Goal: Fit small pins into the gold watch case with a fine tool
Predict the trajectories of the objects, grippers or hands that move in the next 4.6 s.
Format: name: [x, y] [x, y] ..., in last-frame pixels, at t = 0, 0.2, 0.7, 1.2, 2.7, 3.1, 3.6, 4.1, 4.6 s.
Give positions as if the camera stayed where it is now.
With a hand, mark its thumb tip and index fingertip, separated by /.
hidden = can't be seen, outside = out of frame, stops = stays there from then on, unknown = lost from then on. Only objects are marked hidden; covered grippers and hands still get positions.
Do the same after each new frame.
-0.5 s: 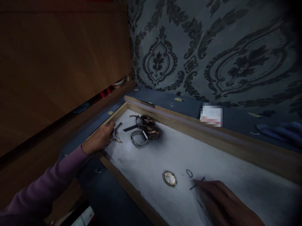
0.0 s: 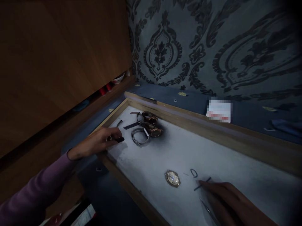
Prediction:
gold watch case: [173, 178] [173, 178] [173, 178] [173, 178] [168, 184] [244, 205] [230, 205] [229, 202] [229, 202]
flat olive-brown watch strap: [118, 139] [124, 146] [128, 151] stops
left hand: [119, 141]/[122, 139] [124, 142]/[127, 141] [109, 145]/[107, 149] [108, 145]/[105, 150] [159, 179]/[158, 181] [144, 186]/[140, 193] [186, 177]/[186, 180] [185, 174]/[183, 177] [197, 172]/[192, 177]

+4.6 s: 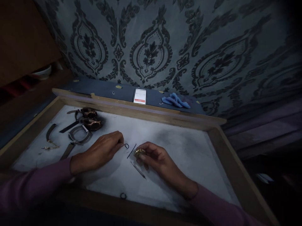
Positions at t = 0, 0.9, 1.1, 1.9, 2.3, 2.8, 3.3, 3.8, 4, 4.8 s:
gold watch case: [140, 153] hidden hidden hidden hidden [139, 151] [148, 153] [150, 152] [149, 152] [145, 148]
left hand: [122, 143]/[120, 148] [121, 147]/[125, 150] [121, 146]/[125, 148] [124, 150]/[125, 155] [126, 153]/[124, 160] [129, 148]/[129, 158] [135, 149]/[132, 160] [134, 150]/[137, 154] [133, 150]/[135, 154] [132, 139]/[131, 144]
right hand: [139, 155]/[137, 152] [130, 150]/[130, 156] [130, 150]/[131, 156] [130, 148]/[128, 153] [129, 150]/[128, 156] [133, 151]/[133, 148] [138, 150]/[139, 156] [137, 150]/[141, 155] [136, 151]/[141, 155] [143, 149]/[143, 137]

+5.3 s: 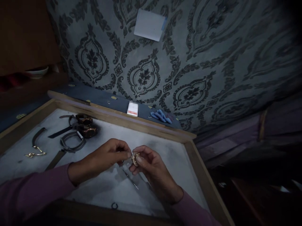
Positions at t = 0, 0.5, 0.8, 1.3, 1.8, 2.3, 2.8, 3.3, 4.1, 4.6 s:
gold watch case: [135, 159] [134, 160] [133, 160] [133, 160] [133, 160] [133, 161] [133, 160] [132, 160] stops
left hand: [134, 155]/[132, 160] [134, 158]/[130, 160] [134, 157]/[130, 161] [135, 155]/[130, 160] [135, 155]/[130, 160] [133, 156]/[129, 160] [134, 155]/[131, 159] [129, 153]/[129, 158] [128, 156]/[125, 162] [127, 155]/[126, 161]
right hand: [135, 157]/[134, 153] [134, 158]/[132, 153] [133, 157]/[131, 154] [133, 158]/[132, 154] [133, 158]/[132, 155] [132, 160]/[133, 156] [133, 159]/[131, 153] [133, 158]/[131, 156] [131, 160]/[129, 158] [131, 160]/[129, 158]

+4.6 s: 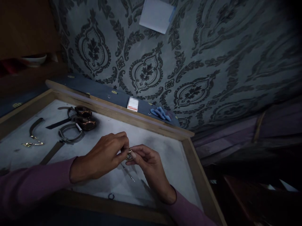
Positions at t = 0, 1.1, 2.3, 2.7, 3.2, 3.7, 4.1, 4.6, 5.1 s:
gold watch case: [129, 155] [129, 156] [130, 155] [131, 154] [135, 151] [142, 157] [140, 160] [141, 165] [140, 166]
left hand: [127, 149]/[125, 154] [129, 149]/[125, 155] [129, 149]/[127, 154] [129, 147]/[130, 152] [136, 143]/[135, 148] [139, 145]/[139, 153] [140, 149]/[137, 160] [141, 154]/[140, 164] [139, 157]/[138, 166]
right hand: [130, 153]/[128, 151] [130, 154]/[129, 153] [131, 153]/[131, 152] [133, 152]/[132, 151] [136, 152]/[137, 149] [144, 157]/[144, 152] [146, 160]/[144, 154] [147, 164]/[144, 158] [147, 164]/[144, 159]

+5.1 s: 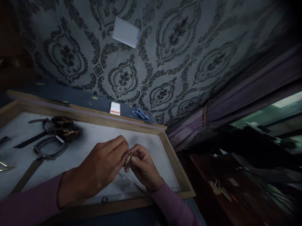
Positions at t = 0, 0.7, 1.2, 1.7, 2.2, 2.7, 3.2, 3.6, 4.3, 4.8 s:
gold watch case: [128, 161] [128, 164] [128, 166] [131, 165] [132, 166] [128, 156] [131, 148] [129, 151] [129, 153] [129, 154]
tiny metal pin: hidden hidden hidden hidden hidden hidden [122, 146] [123, 150] [123, 152] [123, 154]
left hand: [126, 153]/[126, 161] [125, 159]/[125, 165] [121, 157]/[124, 162] [127, 155]/[129, 160] [127, 153]/[128, 159] [121, 147]/[121, 153] [119, 145]/[118, 151] [121, 149]/[121, 155] [122, 152]/[121, 159] [122, 152]/[121, 159]
right hand: [133, 157]/[130, 155] [132, 156]/[130, 157] [128, 156]/[127, 159] [129, 156]/[129, 158] [130, 155]/[128, 156] [130, 156]/[124, 150] [128, 149]/[122, 144] [127, 153]/[124, 153] [127, 156]/[125, 154] [127, 156]/[125, 155]

